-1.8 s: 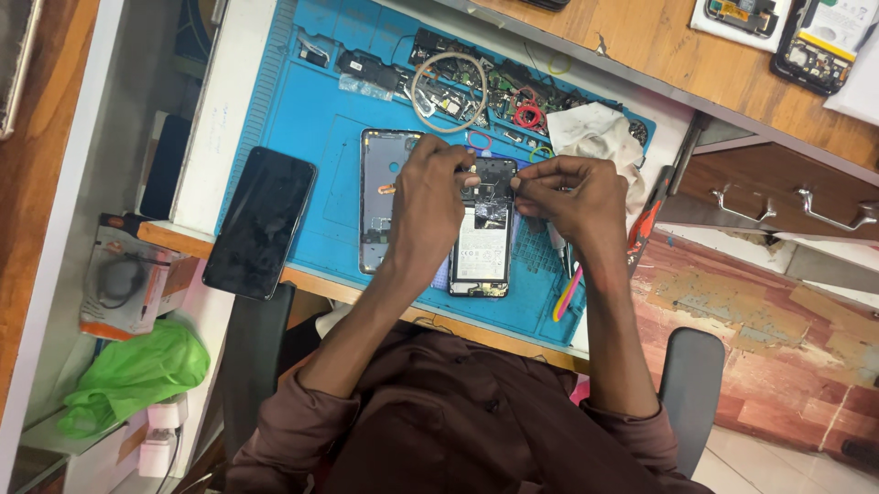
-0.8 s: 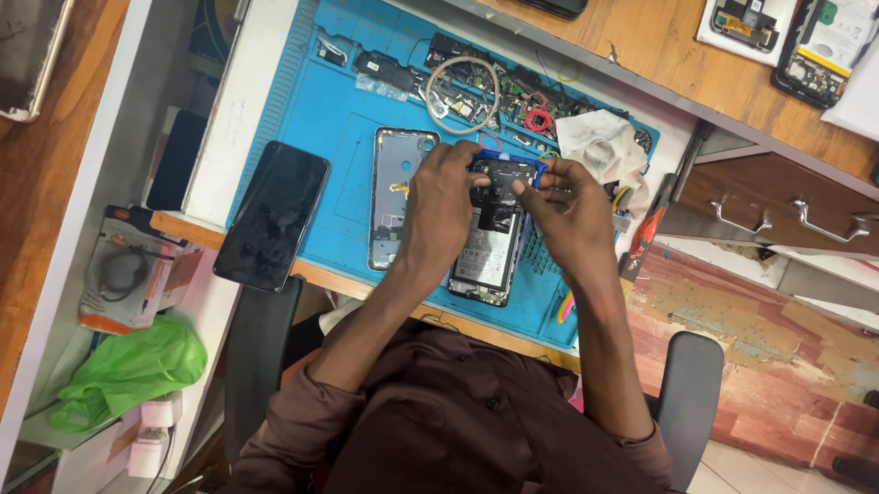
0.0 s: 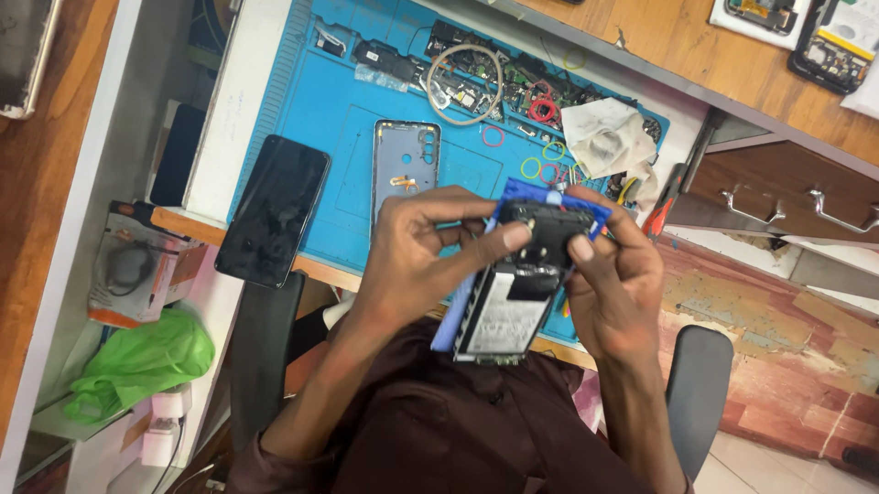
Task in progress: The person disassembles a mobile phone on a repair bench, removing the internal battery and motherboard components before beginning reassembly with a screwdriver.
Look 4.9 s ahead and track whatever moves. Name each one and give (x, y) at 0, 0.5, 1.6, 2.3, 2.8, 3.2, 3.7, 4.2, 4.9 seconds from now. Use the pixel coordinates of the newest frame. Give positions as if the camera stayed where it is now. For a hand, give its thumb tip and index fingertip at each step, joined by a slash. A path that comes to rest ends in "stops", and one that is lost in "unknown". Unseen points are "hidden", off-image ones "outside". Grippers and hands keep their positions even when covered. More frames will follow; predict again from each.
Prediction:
opened phone with exposed battery on blue backing: (516, 284) (527, 311) (536, 295) (519, 317) (515, 318) (515, 317) (518, 321) (509, 312) (504, 318)
left hand: (515, 238)/(516, 218) (530, 285)/(523, 249) (524, 273)/(520, 235) (513, 272)/(508, 263) (496, 292)/(490, 254) (494, 295)/(487, 257) (508, 307)/(498, 262) (503, 291)/(495, 255) (506, 266)/(498, 248)
right hand: (578, 241)/(578, 194) (573, 271)/(578, 226) (549, 257)/(574, 222) (534, 272)/(548, 236) (535, 264)/(534, 229) (523, 280)/(536, 232) (515, 288)/(545, 242) (525, 267)/(527, 225) (542, 265)/(524, 250)

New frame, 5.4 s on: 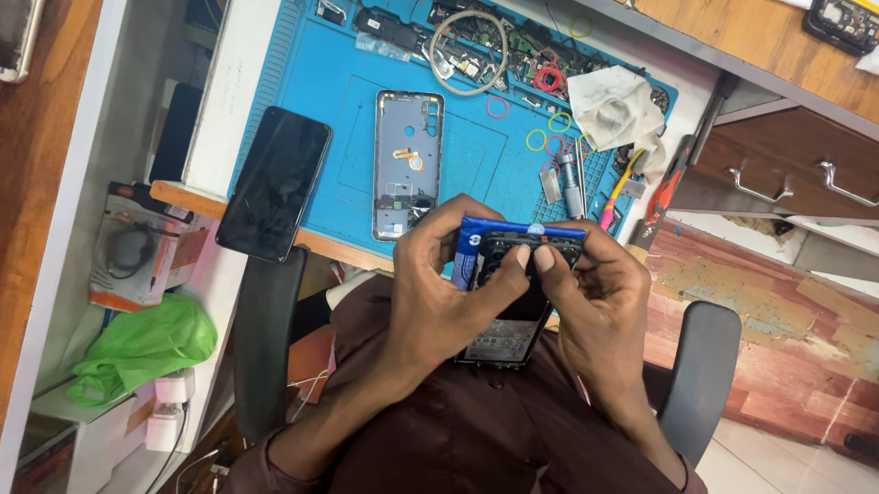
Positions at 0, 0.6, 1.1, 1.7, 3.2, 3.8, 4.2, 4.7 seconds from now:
opened phone with exposed battery on blue backing: (512, 299) (502, 291) (503, 285) (510, 274) (507, 198) (501, 202) (496, 184) (496, 184)
small black speaker module with foil flap: (404, 203) (404, 203) (404, 203) (404, 203) (393, 206) (401, 217) (402, 220) (385, 219)
left hand: (528, 254)/(503, 248) (502, 229)/(492, 227) (503, 238)/(495, 212) (505, 261)/(488, 208) (393, 218)/(387, 194) (401, 219)/(400, 209) (393, 223)/(396, 211) (378, 221)/(386, 206)
right hand: (539, 251)/(536, 244) (550, 234)/(525, 223) (545, 248)/(521, 219) (548, 236)/(531, 209) (508, 161)/(570, 127) (510, 175)/(559, 142) (462, 228)/(474, 192) (421, 231)/(417, 211)

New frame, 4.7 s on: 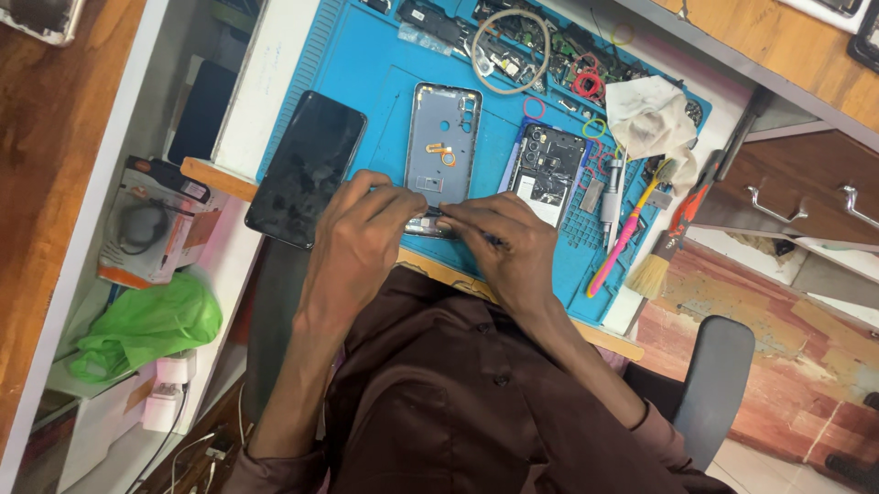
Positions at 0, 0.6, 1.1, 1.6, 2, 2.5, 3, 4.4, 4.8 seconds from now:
small black speaker module with foil flap: (431, 213) (428, 216) (427, 192) (432, 198) (433, 201) (415, 188) (465, 217) (431, 177) (489, 182)
left hand: (408, 213)/(418, 199) (408, 224)/(416, 201) (402, 212)/(407, 205) (414, 218)/(416, 206) (411, 210)/(414, 206) (396, 207)/(394, 202) (433, 228)/(442, 217) (398, 175)/(401, 151) (475, 218)/(470, 160)
right hand: (449, 227)/(448, 206) (443, 219)/(441, 209) (459, 202)/(451, 178) (461, 215)/(448, 198) (454, 214)/(461, 200) (467, 205)/(463, 196) (492, 230)/(499, 192) (448, 213)/(458, 204) (497, 181)/(495, 185)

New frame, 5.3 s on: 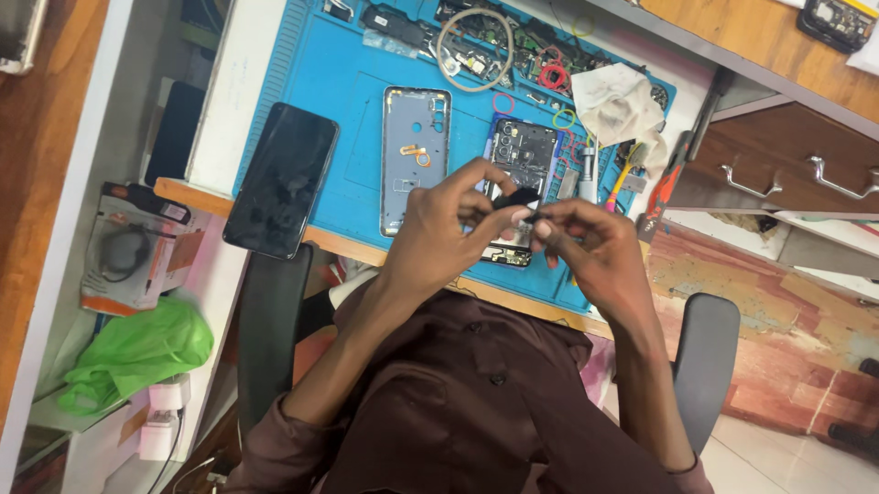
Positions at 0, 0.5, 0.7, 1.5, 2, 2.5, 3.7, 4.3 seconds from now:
small black speaker module with foil flap: (518, 204) (498, 248) (497, 246) (495, 246) (494, 246) (517, 243) (492, 243) (501, 248)
left hand: (515, 216)/(506, 196) (438, 212)/(431, 208) (460, 224)/(457, 214) (478, 233)/(485, 216) (476, 236)/(483, 217) (475, 234)/(484, 216) (492, 251)/(490, 222) (495, 250)/(490, 222)
right hand: (538, 227)/(534, 218) (527, 263)/(520, 264) (526, 260)/(522, 264) (525, 259)/(521, 263) (523, 260)/(530, 266) (552, 257)/(547, 261) (514, 254)/(536, 263) (536, 258)/(533, 261)

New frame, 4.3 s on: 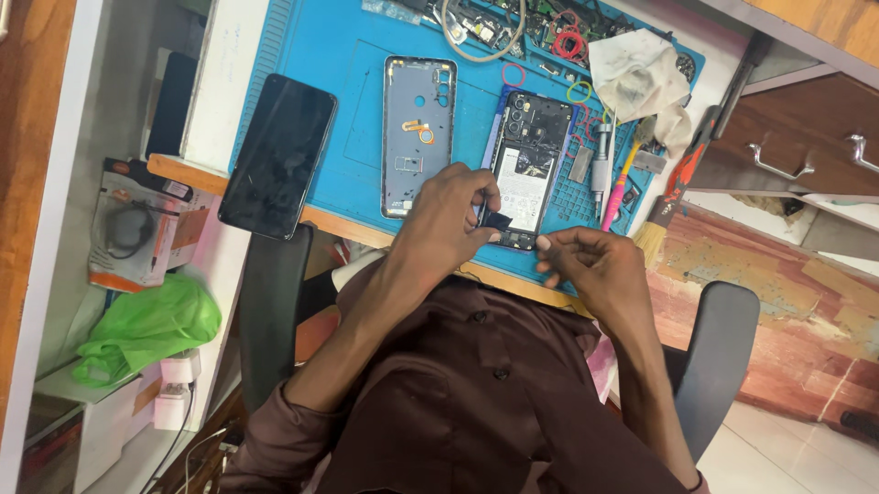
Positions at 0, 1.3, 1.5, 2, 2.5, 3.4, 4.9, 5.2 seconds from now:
opened phone with exposed battery on blue backing: (525, 172) (525, 172) (525, 172) (525, 172) (525, 172) (523, 166) (572, 303) (562, 296)
small black speaker module with foil flap: (505, 233) (505, 230) (505, 229) (504, 230) (506, 231) (505, 228) (611, 214) (597, 206)
left hand: (499, 236)/(493, 206) (499, 233)/(484, 202) (499, 229)/(486, 196) (499, 231)/(486, 198) (521, 230)/(496, 196) (517, 234)/(484, 132) (578, 294)/(576, 168) (577, 302)/(568, 181)
right hand: (542, 245)/(539, 247) (529, 246)/(533, 250) (535, 246)/(531, 247) (534, 242)/(532, 246) (530, 240)/(531, 246) (520, 240)/(535, 245) (610, 218)/(584, 217) (599, 202)/(573, 207)

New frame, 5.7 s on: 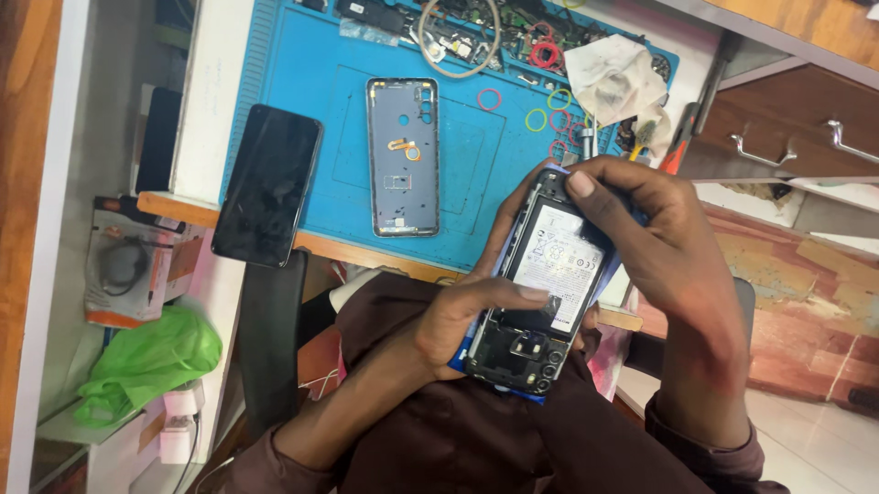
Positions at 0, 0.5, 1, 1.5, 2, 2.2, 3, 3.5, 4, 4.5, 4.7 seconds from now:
opened phone with exposed battery on blue backing: (544, 283) (544, 298) (548, 297) (536, 309) (550, 316) (553, 320) (552, 322) (548, 313) (559, 310) (542, 314) (540, 313)
small black speaker module with foil flap: (577, 195) (582, 225) (592, 233) (577, 240) (577, 262) (581, 271) (576, 265) (573, 253) (582, 266) (564, 254) (566, 251)
left hand: (534, 296)/(547, 171) (547, 320)/(546, 189) (554, 335)/(554, 207) (538, 260)/(554, 202) (540, 286)/(548, 223) (552, 286)/(555, 224) (539, 288)/(546, 226) (531, 268)/(551, 205) (549, 286)/(565, 207) (525, 267)/(541, 207) (530, 268)/(547, 204)
right hand: (576, 186)/(558, 199) (572, 216)/(554, 210) (577, 239)/(569, 230) (564, 256)/(549, 240) (567, 274)/(551, 252) (570, 283)/(559, 257) (566, 275)/(550, 256) (584, 257)/(562, 235) (595, 269)/(573, 250) (574, 260)/(552, 245) (563, 266)/(543, 249)

